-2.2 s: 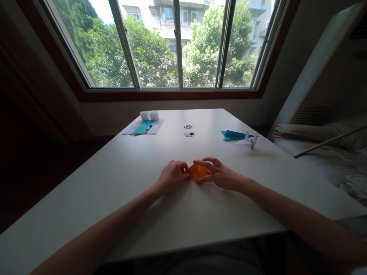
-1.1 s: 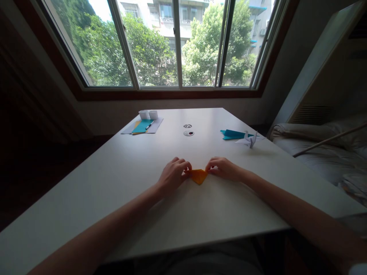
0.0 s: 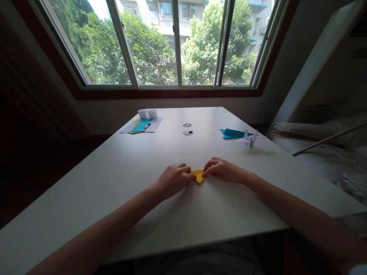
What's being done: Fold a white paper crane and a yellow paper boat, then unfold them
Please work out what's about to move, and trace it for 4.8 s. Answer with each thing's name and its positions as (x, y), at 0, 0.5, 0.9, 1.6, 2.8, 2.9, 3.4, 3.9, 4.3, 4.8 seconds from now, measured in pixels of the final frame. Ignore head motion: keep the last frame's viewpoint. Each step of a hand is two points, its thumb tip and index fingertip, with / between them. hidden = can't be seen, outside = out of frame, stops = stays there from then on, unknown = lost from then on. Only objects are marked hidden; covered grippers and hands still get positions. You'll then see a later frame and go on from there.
yellow paper boat: (198, 176) (198, 178) (198, 176) (198, 174) (200, 160) (201, 158) (198, 161) (199, 168) stops
left hand: (191, 178)/(195, 180) (190, 181)/(201, 181) (182, 186)/(197, 179) (180, 185)/(195, 178) (191, 164)/(189, 167) (190, 162)/(190, 164) (196, 161)/(194, 161) (201, 167)/(197, 162) (196, 162)/(194, 159) (196, 164)/(195, 160)
right hand: (209, 173)/(202, 177) (207, 177)/(198, 181) (212, 175)/(207, 178) (213, 169)/(208, 170) (200, 161)/(200, 159) (200, 159)/(200, 156) (201, 163)/(199, 159) (201, 174)/(199, 162) (205, 165)/(201, 158) (205, 164)/(200, 162)

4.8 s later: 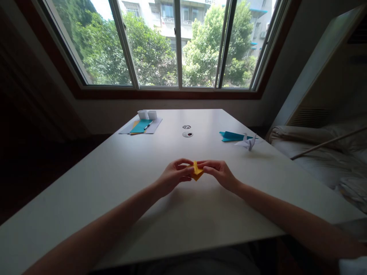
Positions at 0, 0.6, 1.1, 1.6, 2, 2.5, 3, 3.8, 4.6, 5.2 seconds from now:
left hand: (194, 168)/(194, 164) (197, 176)/(198, 174) (198, 178)/(198, 177) (195, 170)/(193, 172) (195, 168)/(190, 171) (194, 166)/(192, 168) (195, 169)/(195, 170) (191, 170)/(193, 172) (187, 171)/(189, 172) (181, 171)/(183, 171)
right hand: (204, 168)/(198, 166) (201, 170)/(198, 164) (200, 168)/(200, 169) (199, 172)/(201, 173) (200, 169)/(201, 169) (201, 168)/(201, 168) (201, 171)/(196, 170) (202, 171)/(199, 170) (209, 172)/(207, 172) (214, 173)/(216, 173)

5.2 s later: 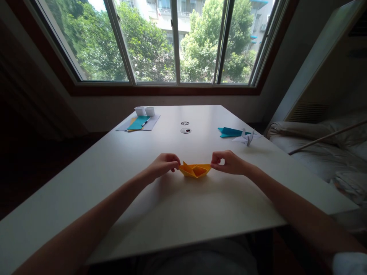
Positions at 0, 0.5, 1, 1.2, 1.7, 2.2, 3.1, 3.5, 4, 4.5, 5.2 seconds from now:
yellow paper boat: (196, 171) (195, 175) (195, 176) (196, 175) (196, 175) (196, 174) (196, 174) (197, 176) (198, 175) (198, 177) (200, 154)
left hand: (179, 165)/(181, 166) (183, 165)/(184, 165) (186, 166)/(190, 167) (184, 167)/(190, 169) (183, 174)/(191, 174) (188, 179)/(193, 181) (196, 188)/(195, 179) (195, 187)/(196, 179) (195, 187)/(196, 178) (194, 188)/(195, 180) (192, 161)/(191, 156)
right hand: (212, 167)/(214, 167) (208, 171)/(207, 171) (205, 181)/(201, 178) (207, 185)/(202, 179) (205, 187)/(202, 181) (203, 186)/(202, 180) (198, 176)/(199, 173) (198, 176)/(192, 172) (200, 173)/(196, 174) (199, 172)/(196, 173) (206, 152)/(204, 155)

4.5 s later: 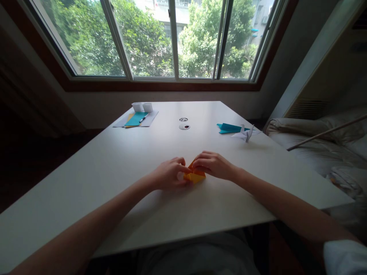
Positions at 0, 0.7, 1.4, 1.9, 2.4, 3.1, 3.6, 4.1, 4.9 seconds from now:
yellow paper boat: (195, 173) (197, 150) (195, 154) (191, 157) (194, 163) (196, 162) (196, 161) (195, 171) (193, 160)
left hand: (192, 184)/(193, 176) (190, 157)/(189, 152) (194, 162)/(195, 153) (192, 159)/(194, 156) (196, 164)/(196, 163) (195, 165)/(194, 164) (195, 164)/(194, 164) (196, 165)/(194, 168) (192, 167)/(192, 160)
right hand: (197, 169)/(193, 169) (203, 148)/(202, 151) (200, 153)/(199, 156) (199, 155)/(198, 154) (198, 157)/(196, 157) (198, 158)/(196, 157) (197, 164)/(194, 163) (200, 155)/(200, 156) (203, 151)/(203, 150)

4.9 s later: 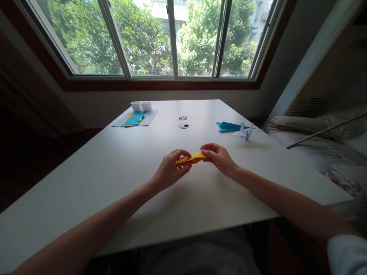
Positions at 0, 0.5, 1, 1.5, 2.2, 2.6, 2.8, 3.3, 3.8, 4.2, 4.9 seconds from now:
yellow paper boat: (193, 159) (192, 159) (191, 161) (192, 162) (187, 165) (187, 164) (188, 163) (188, 164) (192, 169) (192, 174) (192, 167)
left hand: (191, 165)/(191, 159) (189, 163)/(187, 157) (185, 161)/(185, 159) (181, 154)/(180, 152) (177, 153)/(177, 151) (177, 153)/(178, 150) (178, 153)/(178, 150) (177, 154)/(178, 153) (181, 166)/(181, 163) (182, 172)/(182, 170) (178, 166)/(180, 162)
right hand: (202, 150)/(202, 148) (204, 154)/(203, 152) (203, 158)/(200, 155) (205, 155)/(201, 151) (204, 172)/(200, 168) (200, 181)/(191, 170) (196, 188)/(186, 179) (203, 170)/(201, 171) (194, 172)/(193, 167) (196, 176)/(193, 169) (207, 160)/(203, 155)

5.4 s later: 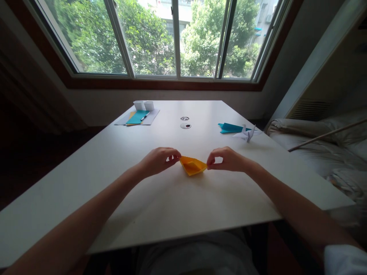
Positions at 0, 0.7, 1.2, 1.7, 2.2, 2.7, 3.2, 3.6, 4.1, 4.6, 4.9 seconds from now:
yellow paper boat: (193, 166) (190, 163) (193, 159) (191, 160) (189, 160) (240, 146) (254, 146) stops
left hand: (177, 160)/(180, 160) (178, 158)/(180, 158) (171, 150)/(171, 151) (164, 149)/(163, 150) (163, 151)/(163, 153) (163, 152)/(163, 155) (164, 152)/(164, 154) (164, 152)/(165, 154) (163, 149)/(162, 151) (176, 155)/(175, 150) (186, 164)/(181, 150)
right hand: (209, 170)/(208, 167) (205, 169)/(203, 169) (212, 151)/(209, 151) (192, 160)/(193, 157) (196, 157)/(195, 159) (243, 144)/(242, 145) (257, 144)/(255, 145) (257, 143)/(254, 143) (246, 131)/(244, 130) (197, 156)/(197, 143) (196, 160)/(199, 147)

